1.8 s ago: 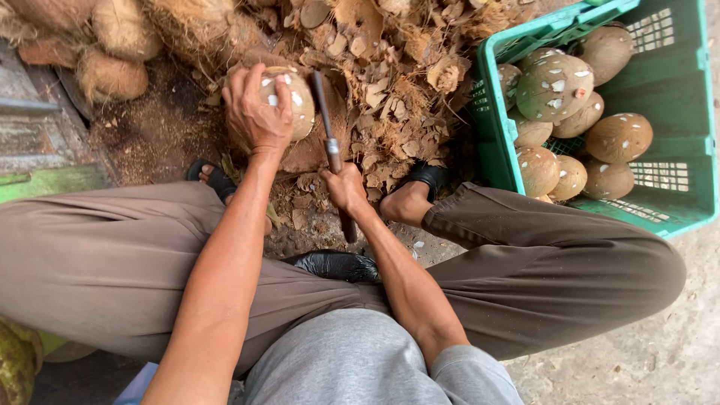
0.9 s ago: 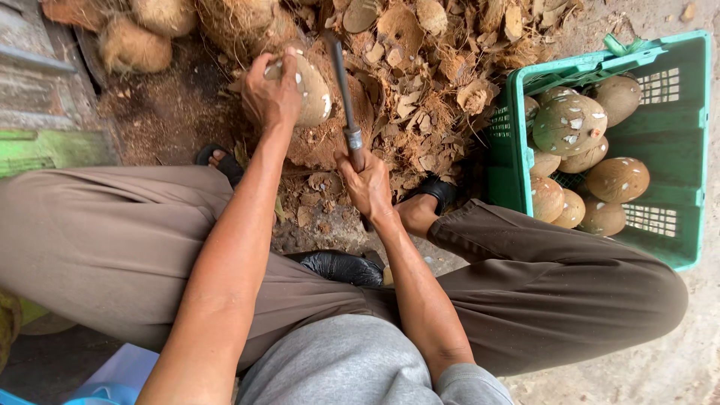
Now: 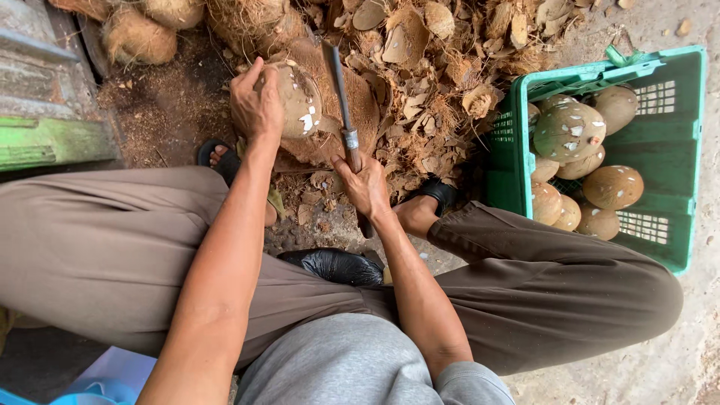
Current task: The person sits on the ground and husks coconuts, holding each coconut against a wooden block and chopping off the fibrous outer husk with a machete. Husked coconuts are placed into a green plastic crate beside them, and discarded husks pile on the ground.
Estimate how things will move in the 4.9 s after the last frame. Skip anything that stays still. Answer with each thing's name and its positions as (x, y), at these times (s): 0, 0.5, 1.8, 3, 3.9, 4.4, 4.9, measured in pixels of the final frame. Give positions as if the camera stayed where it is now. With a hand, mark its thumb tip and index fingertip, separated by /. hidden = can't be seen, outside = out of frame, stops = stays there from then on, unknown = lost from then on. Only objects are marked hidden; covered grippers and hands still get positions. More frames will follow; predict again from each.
brown coconut with white chipped spots: (285, 100) (285, 104) (284, 107) (278, 107) (272, 110) stops
machete with wooden handle: (350, 139) (347, 134) (339, 141) (339, 150) (346, 149) (334, 145) (331, 151)
left hand: (268, 65)/(257, 58) (279, 66)/(275, 62) (277, 72)/(268, 67) (260, 72)/(254, 67) (277, 89)/(250, 71) stops
right hand: (337, 160)/(349, 177) (330, 153)/(337, 170) (331, 157)/(336, 169) (328, 164)/(337, 180) (325, 169)/(336, 183) (320, 164)/(329, 180) (319, 169)/(330, 191)

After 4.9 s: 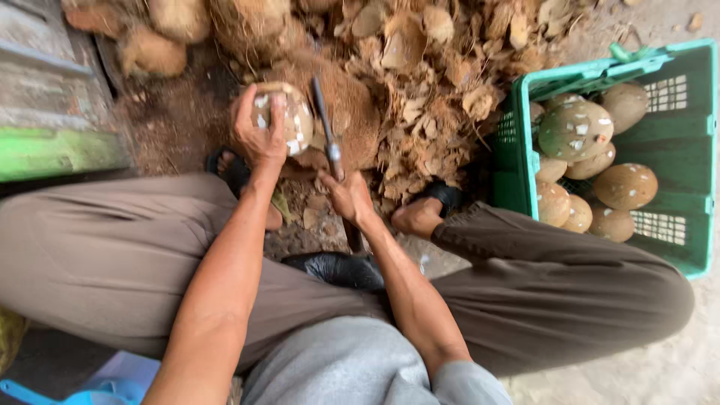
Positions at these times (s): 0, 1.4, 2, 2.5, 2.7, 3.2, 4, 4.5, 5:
machete with wooden handle: (335, 158) (359, 132) (345, 140) (345, 156) (344, 158) (361, 152) (359, 156) (368, 133) (340, 147)
left hand: (279, 99)/(255, 82) (273, 86)/(259, 85) (280, 98)/(260, 93) (277, 109)/(268, 87) (271, 104)/(251, 76) (266, 93)/(245, 88) (273, 80)/(266, 87) (273, 70)/(275, 82) (278, 70)/(279, 87)
right hand: (324, 175)/(335, 196) (345, 159)/(350, 170) (333, 160)/(342, 178) (342, 177)/(342, 187) (337, 178)/(346, 191) (360, 166)/(368, 175) (353, 174)/(360, 185) (353, 155)/(360, 169) (337, 165)/(337, 179)

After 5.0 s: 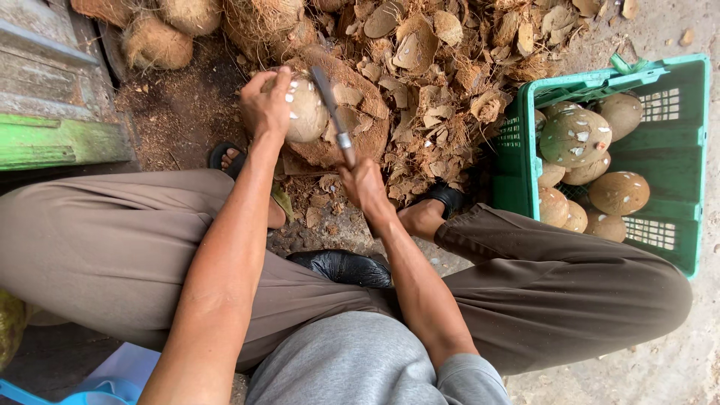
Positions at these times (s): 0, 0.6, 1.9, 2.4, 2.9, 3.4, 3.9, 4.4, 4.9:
machete with wooden handle: (345, 145) (373, 136) (371, 143) (366, 143) (373, 147) (348, 155) (359, 156) (346, 155) (377, 134)
left hand: (286, 65)/(285, 83) (317, 106)/(294, 79) (303, 79)/(291, 83) (300, 72)/(289, 80) (270, 70)/(270, 74) (281, 78)/(270, 87) (285, 77)/(278, 83) (293, 78)/(276, 75) (302, 93)/(283, 85)
right hand: (341, 163)/(341, 176) (359, 150)/(366, 161) (354, 162)/(357, 175) (349, 161)/(355, 175) (355, 162)/(365, 181) (337, 170)/(350, 186) (344, 168)/(353, 184) (340, 168)/(353, 183) (355, 158)/(364, 181)

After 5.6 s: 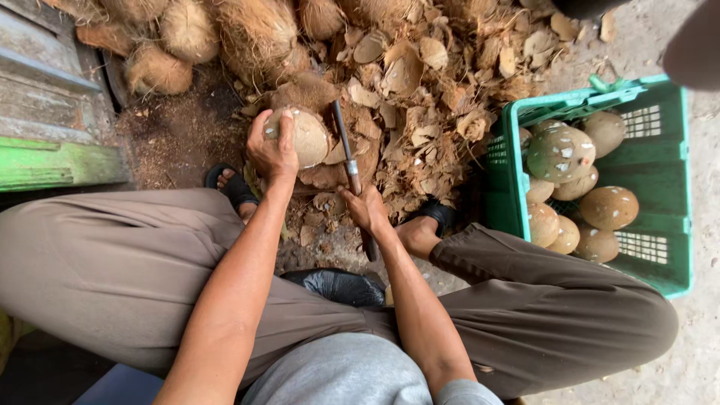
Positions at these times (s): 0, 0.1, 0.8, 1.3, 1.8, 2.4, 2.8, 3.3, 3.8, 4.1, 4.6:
left hand: (286, 114)/(272, 111) (286, 115)/(271, 112) (284, 108)/(274, 104) (286, 107)/(272, 105) (282, 108)/(279, 117) (290, 113)/(277, 115) (299, 123)/(280, 111) (302, 125)/(284, 111) (294, 123)/(282, 111) (280, 119)/(273, 111) (294, 117)/(274, 120)
right hand: (342, 188)/(354, 206) (341, 189)/(354, 209) (339, 177)/(353, 165) (344, 183)/(354, 196) (339, 187)/(349, 198) (341, 185)/(350, 200) (340, 197)/(348, 213) (338, 191)/(344, 208) (336, 198)/(344, 213) (345, 186)/(355, 201) (338, 184)/(347, 201)

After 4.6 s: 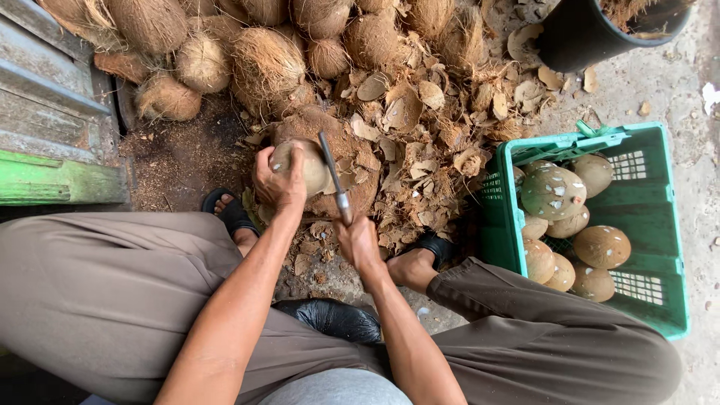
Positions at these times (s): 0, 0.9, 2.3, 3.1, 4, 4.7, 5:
machete with wooden handle: (343, 204) (354, 203) (358, 200) (355, 213) (366, 209) (364, 197) (368, 195)
left hand: (296, 147)/(276, 149) (297, 149)/(280, 146) (316, 130)/(308, 138) (311, 132)/(306, 138) (270, 128)/(275, 139) (309, 150)/(276, 130) (310, 149)/(284, 132)
right hand: (336, 213)/(344, 231) (344, 222)/(355, 236) (343, 208)/(351, 228) (339, 222)/(344, 238) (349, 217)/(359, 224) (346, 209)/(356, 222) (350, 207)/(357, 223)

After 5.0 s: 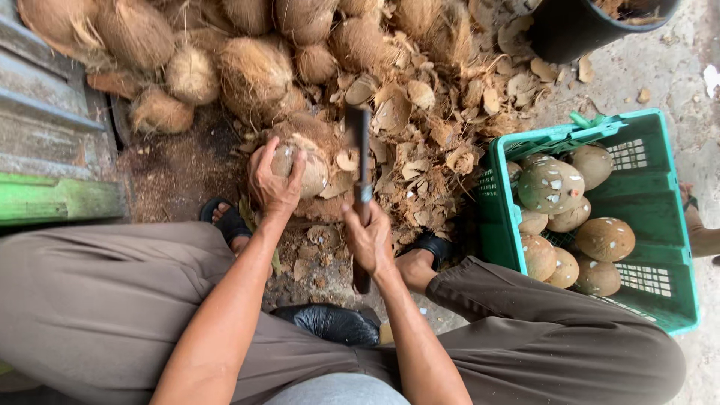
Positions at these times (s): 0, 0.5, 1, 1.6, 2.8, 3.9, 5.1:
brown coconut with white chipped spots: (296, 168) (288, 165) (277, 158) (292, 166) (299, 166) (299, 171) (305, 167)
machete with wooden handle: (363, 197) (356, 193) (359, 210) (360, 205) (348, 198) (348, 202) (358, 201)
left hand: (303, 154)/(277, 139) (288, 149)/(268, 134) (284, 145)/(254, 140) (280, 133)/(281, 139) (299, 138)/(295, 145) (297, 148)/(286, 148) (313, 144)/(301, 142)
right hand: (346, 210)/(354, 226) (341, 208)/(354, 229) (360, 228)/(363, 231) (345, 209)/(359, 220) (334, 209)/(340, 226) (337, 215)/(347, 229) (345, 211)/(348, 224)

